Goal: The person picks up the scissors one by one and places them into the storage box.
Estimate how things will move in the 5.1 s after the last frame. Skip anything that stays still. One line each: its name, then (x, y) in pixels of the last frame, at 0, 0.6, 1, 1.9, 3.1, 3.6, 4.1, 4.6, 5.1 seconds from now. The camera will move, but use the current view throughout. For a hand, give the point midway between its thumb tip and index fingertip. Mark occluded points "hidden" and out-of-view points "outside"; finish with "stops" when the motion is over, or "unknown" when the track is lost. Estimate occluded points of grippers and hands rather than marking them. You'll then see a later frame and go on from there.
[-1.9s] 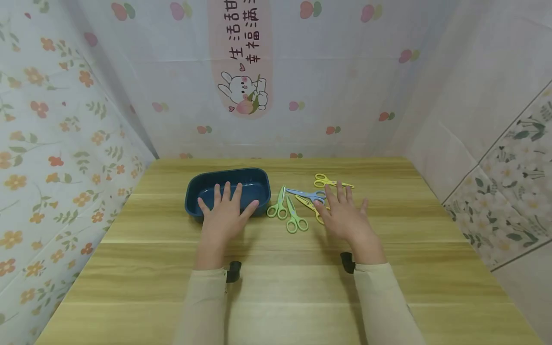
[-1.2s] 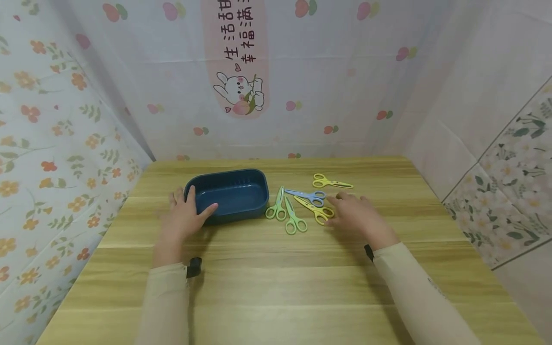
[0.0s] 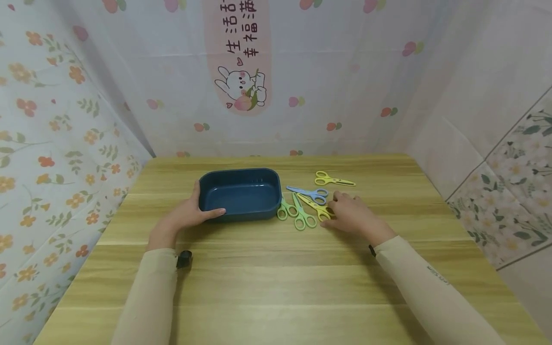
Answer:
yellow scissors: (317, 207) (315, 203) (307, 186) (264, 183) (252, 201) stops
right hand: (328, 218) (328, 212) (315, 195) (273, 195) (269, 206) (277, 188) (290, 199) (302, 216) (306, 228)

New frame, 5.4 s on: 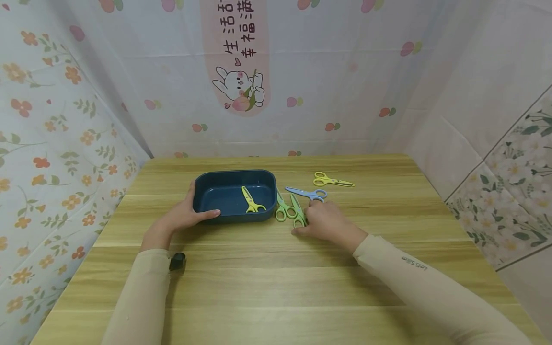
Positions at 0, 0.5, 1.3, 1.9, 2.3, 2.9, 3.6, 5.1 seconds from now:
green scissors: (299, 214) (299, 214) (298, 214) (300, 216) (302, 216) (289, 193) (253, 186) hidden
right hand: (306, 232) (305, 230) (304, 231) (305, 234) (308, 233) (296, 213) (257, 202) (211, 208)

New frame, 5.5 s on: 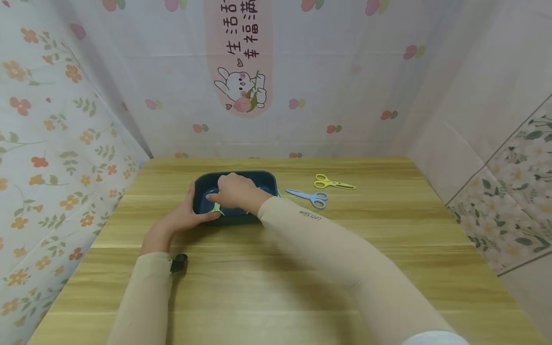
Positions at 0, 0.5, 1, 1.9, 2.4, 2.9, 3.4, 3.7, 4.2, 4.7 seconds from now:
right hand: (217, 201) (238, 178) (279, 170) (316, 200) (318, 203) (320, 210) stops

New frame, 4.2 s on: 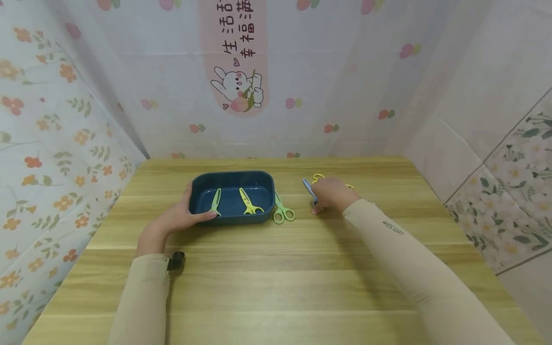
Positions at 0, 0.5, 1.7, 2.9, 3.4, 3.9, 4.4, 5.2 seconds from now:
light blue scissors: (310, 192) (312, 192) (309, 188) (238, 177) (227, 192) (225, 202) stops
right hand: (320, 208) (320, 208) (317, 202) (250, 191) (238, 203) (235, 209) (234, 209) (237, 196)

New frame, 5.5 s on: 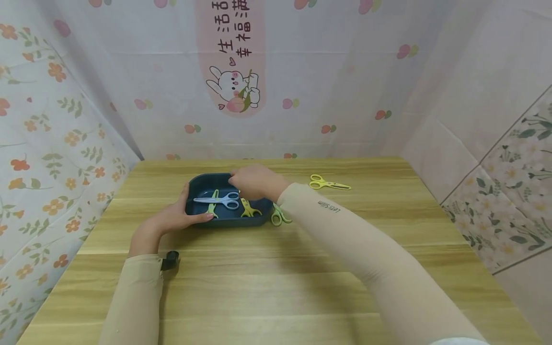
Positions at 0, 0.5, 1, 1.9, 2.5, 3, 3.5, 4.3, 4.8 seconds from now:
yellow scissors: (327, 183) (327, 183) (327, 183) (327, 183) (312, 180) (323, 203) (349, 197) (343, 190) (342, 195)
right hand: (237, 191) (259, 179) (292, 166) (316, 187) (319, 194) (330, 218) (352, 214) (349, 207) (346, 206)

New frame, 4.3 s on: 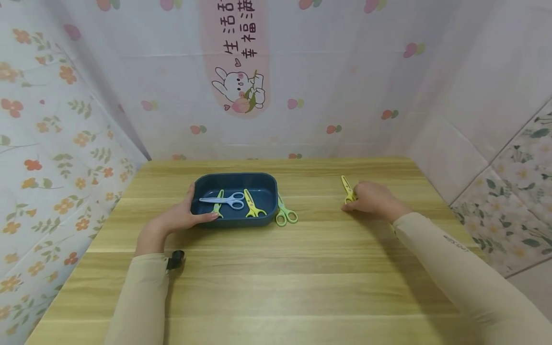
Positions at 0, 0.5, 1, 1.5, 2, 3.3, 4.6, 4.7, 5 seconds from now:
yellow scissors: (348, 191) (347, 195) (349, 195) (349, 194) (354, 196) (353, 197) (265, 189) (260, 195) (257, 204)
right hand: (354, 207) (352, 207) (350, 207) (350, 207) (351, 208) (353, 208) (259, 182) (252, 188) (249, 201)

